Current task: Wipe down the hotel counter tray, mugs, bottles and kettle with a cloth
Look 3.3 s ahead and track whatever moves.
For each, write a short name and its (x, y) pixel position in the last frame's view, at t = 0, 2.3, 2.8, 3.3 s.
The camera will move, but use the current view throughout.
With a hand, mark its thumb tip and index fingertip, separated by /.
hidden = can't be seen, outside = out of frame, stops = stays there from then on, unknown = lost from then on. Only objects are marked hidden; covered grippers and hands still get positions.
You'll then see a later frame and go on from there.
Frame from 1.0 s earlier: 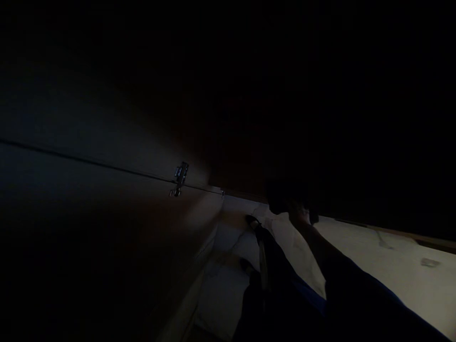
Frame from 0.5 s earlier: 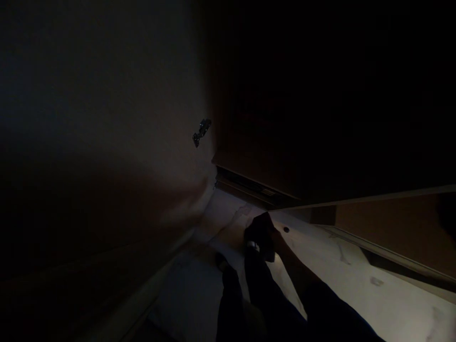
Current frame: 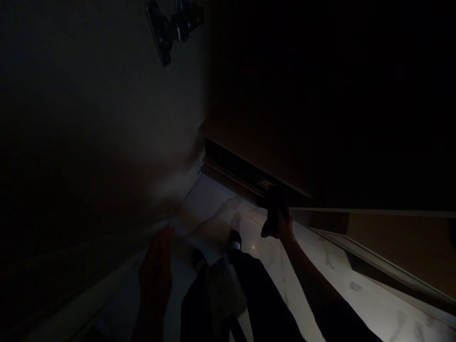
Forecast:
dark cleaning cloth: (274, 209) hidden hidden (209, 137)
left hand: (171, 234)/(176, 226) (202, 183)/(205, 181) (199, 197)/(203, 194) (201, 193)/(202, 192)
right hand: (278, 208)/(277, 206) (263, 160)/(268, 155) unknown

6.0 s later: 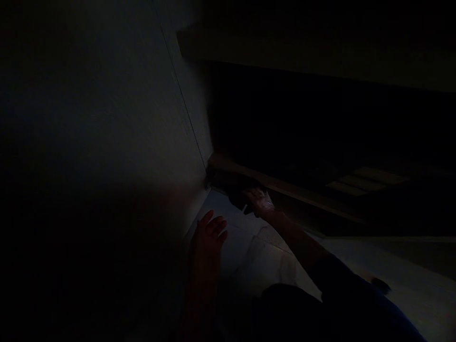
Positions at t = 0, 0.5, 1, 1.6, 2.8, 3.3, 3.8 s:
dark cleaning cloth: (232, 187) (227, 189) (222, 190) (278, 211) (326, 208) (228, 171) (299, 168)

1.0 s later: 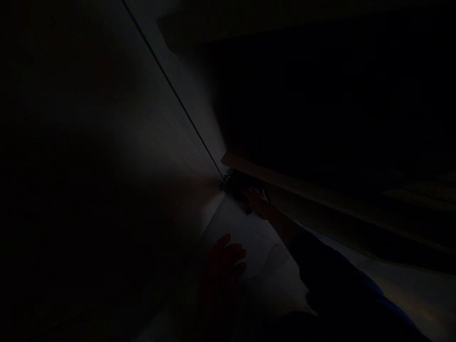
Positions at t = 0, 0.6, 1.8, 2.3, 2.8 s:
dark cleaning cloth: (241, 188) (305, 220) (380, 220) (244, 170) (335, 168)
right hand: (250, 201)/(241, 191) (317, 229)/(299, 210) (384, 226)/(384, 203) (259, 177)/(249, 163) (345, 179)/(326, 149)

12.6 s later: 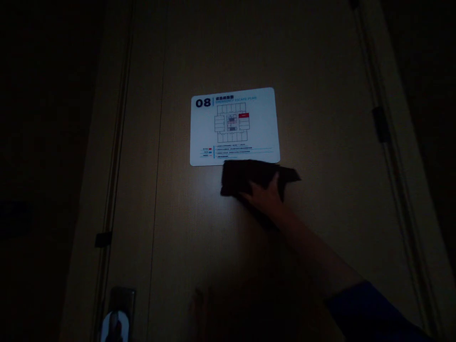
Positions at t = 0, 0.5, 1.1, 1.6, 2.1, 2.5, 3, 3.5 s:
dark cleaning cloth: (255, 184) (194, 234) (298, 180) (296, 183) (295, 177) (230, 143) (276, 115) (197, 122)
right hand: (240, 192)/(244, 178) (193, 251)/(184, 235) (278, 175)/(286, 162) (277, 177)/(283, 173) (280, 167)/(285, 158) (210, 148)/(217, 140) (250, 110)/(266, 107) (179, 130)/(183, 120)

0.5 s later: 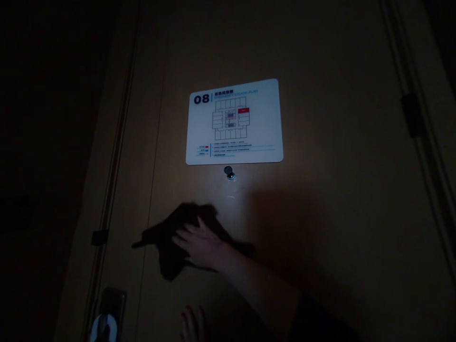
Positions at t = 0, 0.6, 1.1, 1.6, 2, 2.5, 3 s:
dark cleaning cloth: (185, 237) (303, 182) (301, 185) (299, 179) (227, 141) (278, 108) (194, 119)
right hand: (182, 257)/(175, 239) (279, 176)/(290, 161) (279, 179)/(286, 173) (282, 166)/(288, 157) (206, 146)/(214, 138) (250, 105)/(267, 101) (175, 128)/(180, 118)

